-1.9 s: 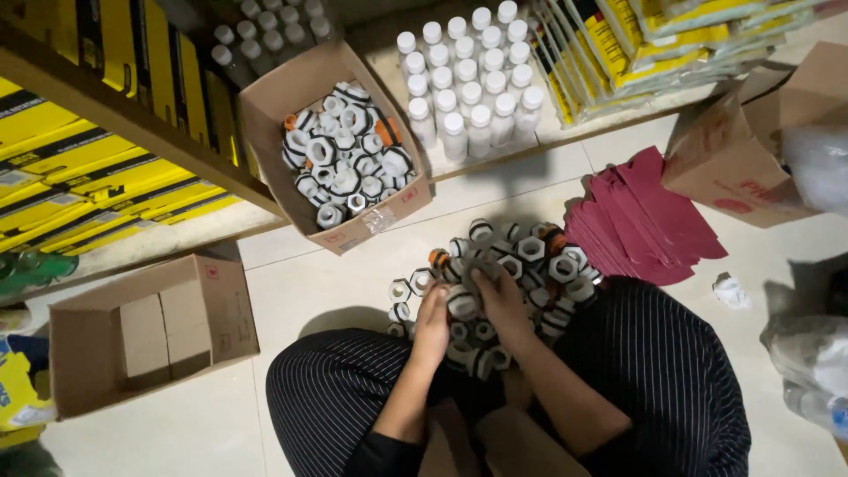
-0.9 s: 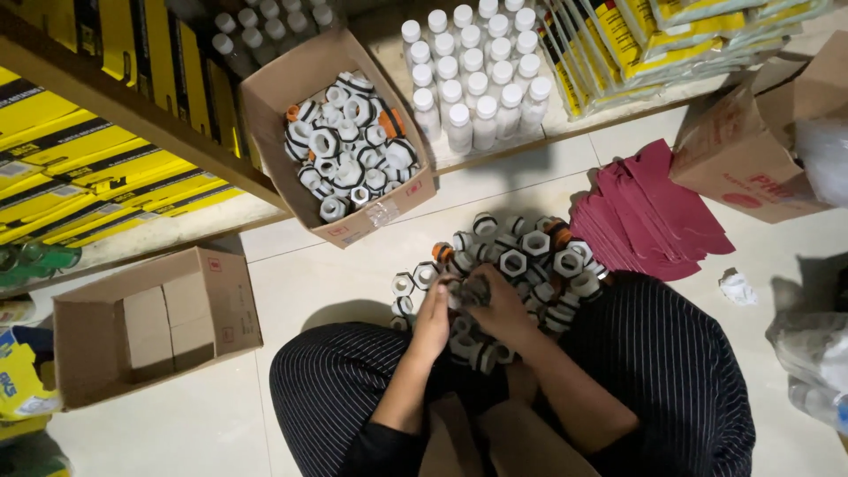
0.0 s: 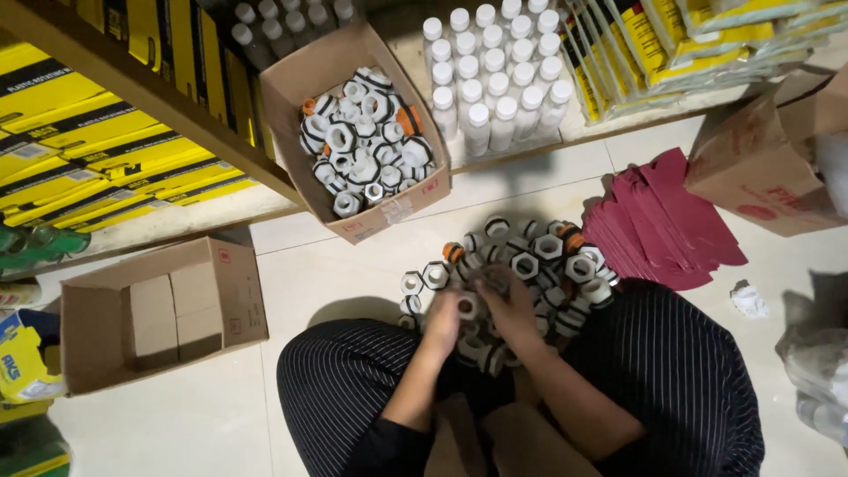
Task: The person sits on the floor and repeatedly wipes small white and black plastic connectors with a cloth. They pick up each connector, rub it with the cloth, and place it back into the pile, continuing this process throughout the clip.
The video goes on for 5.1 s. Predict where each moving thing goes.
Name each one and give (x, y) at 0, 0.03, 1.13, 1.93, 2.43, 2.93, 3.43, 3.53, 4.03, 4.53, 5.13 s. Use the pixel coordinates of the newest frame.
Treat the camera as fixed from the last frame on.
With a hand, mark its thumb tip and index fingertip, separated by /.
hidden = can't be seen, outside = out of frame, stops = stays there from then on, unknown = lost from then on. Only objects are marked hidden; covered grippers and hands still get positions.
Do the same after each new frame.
grey wiping cloth: (493, 281) (494, 282) (550, 255) (545, 252) (489, 282) (484, 278) (492, 276) (502, 265) (498, 267) (490, 283) (504, 268)
white and black plastic connector: hidden hidden hidden (457, 242) (468, 278) (464, 268) (470, 275) (477, 280) (467, 267) (460, 277) (482, 294)
left hand: (458, 281)/(465, 285) (464, 280)/(469, 281) (480, 267)/(470, 244) (464, 246)/(453, 240) (459, 284)/(460, 264) (468, 282)/(465, 259) (472, 285)/(467, 262) (478, 288)/(478, 271) (458, 276)/(465, 258) (437, 268)/(460, 263) (477, 287)/(490, 291)
right hand: (472, 274)/(492, 265) (472, 270)/(496, 263) (564, 251)/(549, 247) (558, 230)/(551, 250) (480, 278)/(487, 268) (470, 276)/(490, 259) (473, 267)/(499, 256) (485, 254)/(513, 248) (482, 261)/(500, 253) (480, 272)/(483, 272) (494, 253)/(513, 252)

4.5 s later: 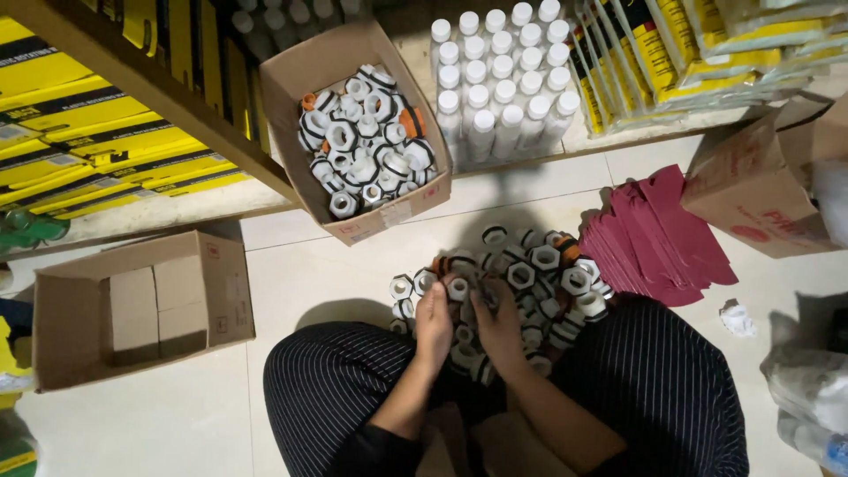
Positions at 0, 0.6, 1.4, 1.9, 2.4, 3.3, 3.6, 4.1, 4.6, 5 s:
grey wiping cloth: (488, 295) (502, 280) (462, 313) (461, 306) (540, 304) (486, 332) (504, 333) (515, 345) (498, 354) (473, 372)
white and black plastic connector: (457, 288) (477, 305) (445, 307) (382, 257) hidden hidden hidden hidden hidden hidden
orange and black plastic connector: (441, 265) (441, 265) (441, 265) (441, 265) (442, 264) (467, 309) (477, 329) (488, 337) (474, 334) (460, 345)
left hand: (434, 277)/(457, 273) (473, 298)/(485, 302) (437, 268)/(455, 280) (334, 247)/(363, 245) (441, 290)/(435, 257) (465, 324)/(469, 313) (488, 339)/(485, 324) (490, 356)/(492, 340) (464, 330)/(477, 325) (474, 339)/(487, 339)
right hand: (479, 285)/(480, 284) (493, 266)/(511, 265) (459, 315)/(458, 293) (446, 309)/(460, 301) (552, 274)/(555, 295) (482, 342)/(495, 318) (511, 324)/(523, 314) (514, 333)/(531, 322) (489, 346)/(514, 333) (479, 380)/(467, 355)

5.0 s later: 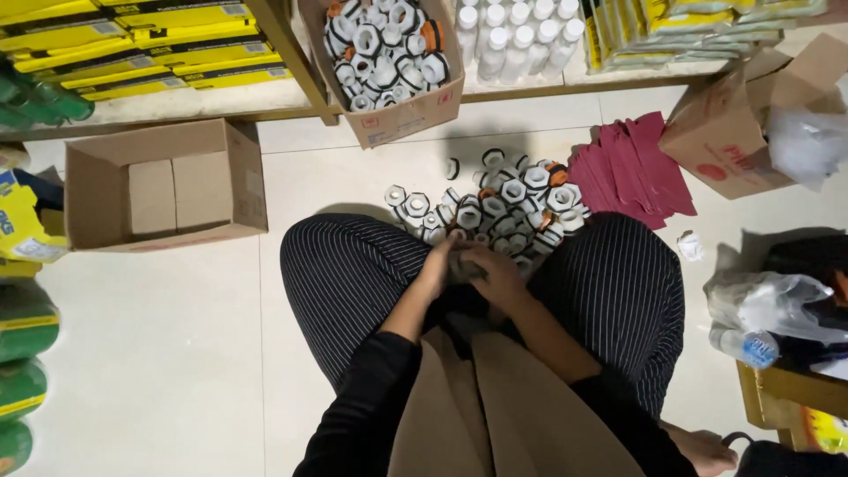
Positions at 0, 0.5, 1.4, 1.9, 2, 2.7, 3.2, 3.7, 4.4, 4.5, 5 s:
grey wiping cloth: (465, 266) (495, 239) (547, 216) (517, 219) (488, 228) (500, 218) (493, 226) (489, 230) (486, 227) (487, 223) (502, 218)
orange and black plastic connector: (454, 250) (479, 242) (396, 99) stops
left hand: (471, 230)/(481, 236) (489, 242)/(487, 224) (495, 256)/(495, 255) (469, 223)/(471, 225) (464, 222)/(464, 222) (457, 216)/(474, 215) (459, 202)/(467, 219) (465, 211)/(469, 231) (458, 218)/(473, 215) (454, 220)/(464, 215) (483, 211)/(484, 222)
right hand: (469, 274)/(462, 250) (499, 226)/(489, 234) (557, 215)/(552, 224) (505, 206)/(520, 208) (475, 222)/(493, 216) (492, 205)/(509, 204) (482, 219)/(487, 220) (476, 224)/(484, 222) (483, 199)/(486, 214) (473, 209)/(490, 208) (492, 199)/(497, 205)

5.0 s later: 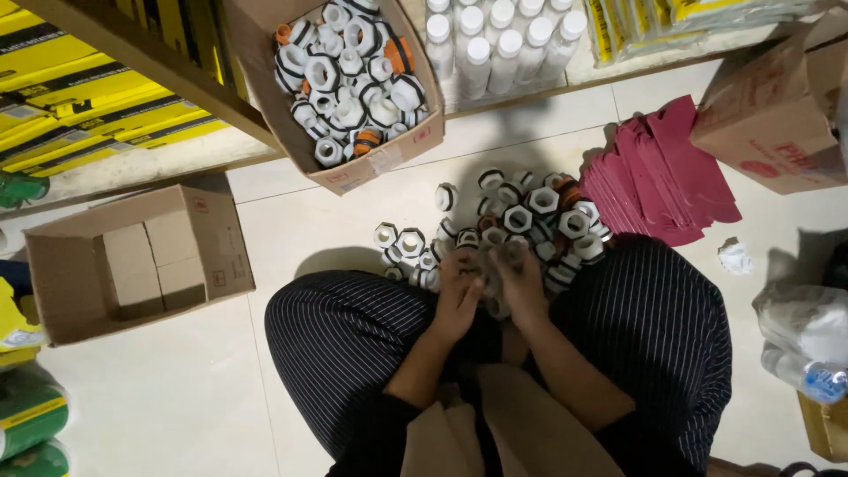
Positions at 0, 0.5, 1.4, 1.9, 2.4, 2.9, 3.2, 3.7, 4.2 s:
grey wiping cloth: (506, 258) (492, 261) (507, 248) (510, 246) (516, 239) (505, 243) (506, 249) (491, 264) (482, 261)
white and black plastic connector: (478, 269) (474, 271) (476, 277) (490, 290) (414, 183) hidden hidden hidden hidden
white and black plastic connector: (386, 235) (386, 235) (386, 235) (386, 235) (393, 232) (401, 230) (400, 222) (467, 258) (466, 244)
left hand: (479, 276)/(482, 284) (496, 279)/(488, 268) (484, 285)/(477, 281) (482, 305)/(482, 290) (417, 217)/(403, 207) (420, 254)/(407, 232) (411, 234)/(394, 227) (458, 252)/(466, 240) (459, 247)/(465, 242)
right hand: (491, 242)/(500, 239) (480, 253)/(494, 244) (483, 241)/(509, 235) (504, 229)/(508, 225) (510, 207)/(537, 221) (503, 212)/(528, 226) (503, 217)/(527, 227) (492, 253)/(503, 234) (479, 274)/(489, 243)

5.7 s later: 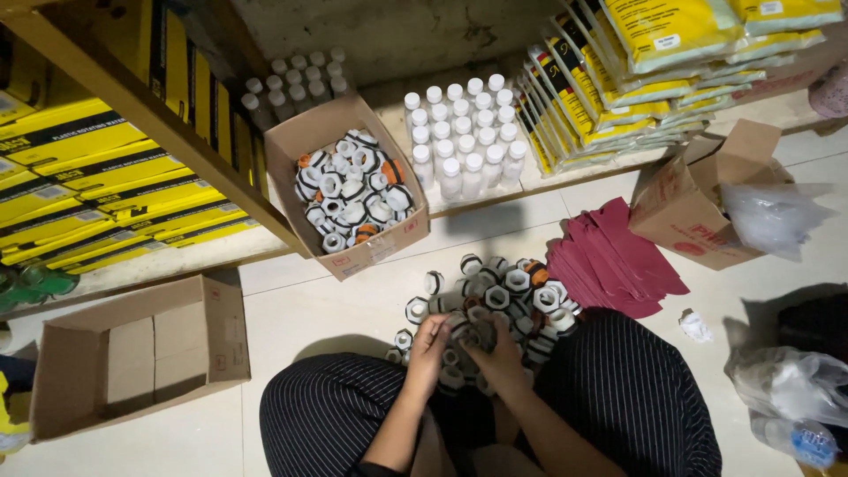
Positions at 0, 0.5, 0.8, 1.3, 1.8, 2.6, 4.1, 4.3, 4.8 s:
grey wiping cloth: (477, 334) (474, 347) (465, 346) (464, 352) (471, 344) (469, 352) (489, 331) (491, 329) (484, 334)
white and black plastic connector: (417, 310) (417, 310) (417, 310) (417, 310) (417, 310) (417, 310) hidden (414, 301) (443, 312)
left hand: (447, 325)/(455, 320) (431, 318)/(445, 305) (438, 325)/(434, 316) (441, 328)/(454, 315) (444, 333)/(453, 315) (444, 329)/(449, 340) (423, 326)/(423, 299) (415, 325)/(409, 299) (446, 326)/(445, 311)
right hand: (463, 342)/(479, 319) (479, 365)/(476, 327) (448, 355)/(452, 329) (448, 364)/(450, 329) (459, 341)/(455, 335) (470, 364)/(467, 345) (491, 313)/(488, 329) (490, 311)/(495, 329) (465, 315)/(480, 317)

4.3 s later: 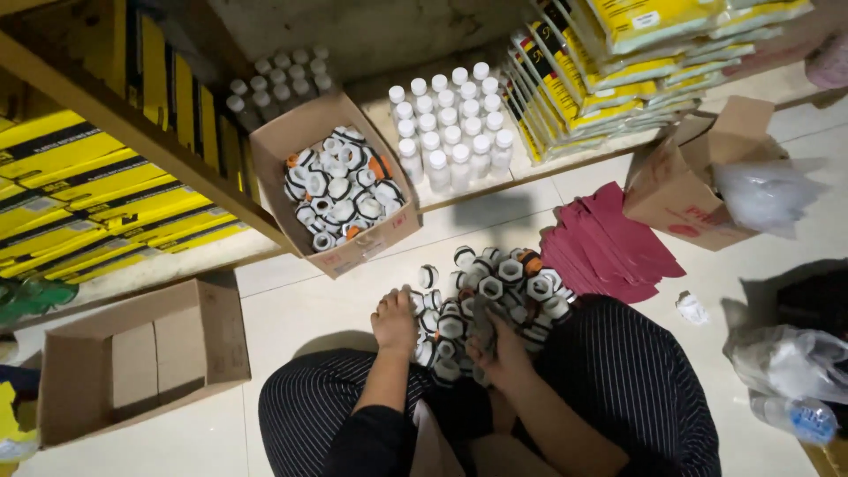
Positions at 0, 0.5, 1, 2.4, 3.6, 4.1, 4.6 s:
grey wiping cloth: (482, 325) (476, 330) (486, 322) (470, 337) (473, 347) (469, 337) (469, 338)
white and black plastic connector: (408, 299) (431, 308) (456, 338) (444, 330) (453, 344) (449, 332) (447, 337)
left hand: (411, 323)/(404, 297) (438, 324)/(436, 309) (455, 355)/(461, 347) (450, 353)/(452, 351) (466, 369)/(457, 364) (461, 364)/(453, 354) (453, 356)/(452, 345)
right hand: (481, 307)/(487, 324) (455, 312)/(473, 313) (476, 316)/(471, 320) (467, 328)/(467, 322) (468, 329)/(465, 331) (463, 327)/(472, 322) (458, 333)/(464, 331)

